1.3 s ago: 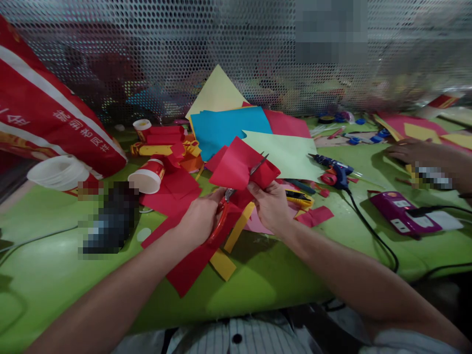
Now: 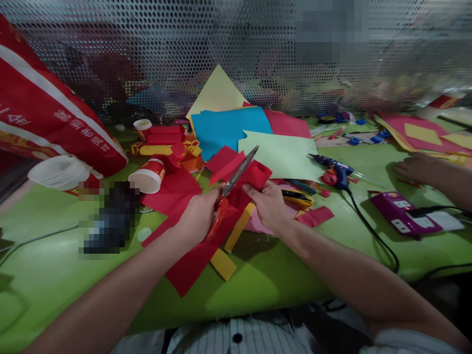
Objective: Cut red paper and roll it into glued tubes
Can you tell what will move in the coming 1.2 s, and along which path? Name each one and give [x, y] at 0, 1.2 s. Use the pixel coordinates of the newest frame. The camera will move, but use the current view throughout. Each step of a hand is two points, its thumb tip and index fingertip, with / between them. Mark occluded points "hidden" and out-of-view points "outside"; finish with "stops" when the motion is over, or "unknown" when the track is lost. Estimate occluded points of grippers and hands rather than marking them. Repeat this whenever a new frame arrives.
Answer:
red paper sheet: [249, 178] [234, 184]
right hand: [242, 185]/[241, 180] [242, 194]/[245, 171]

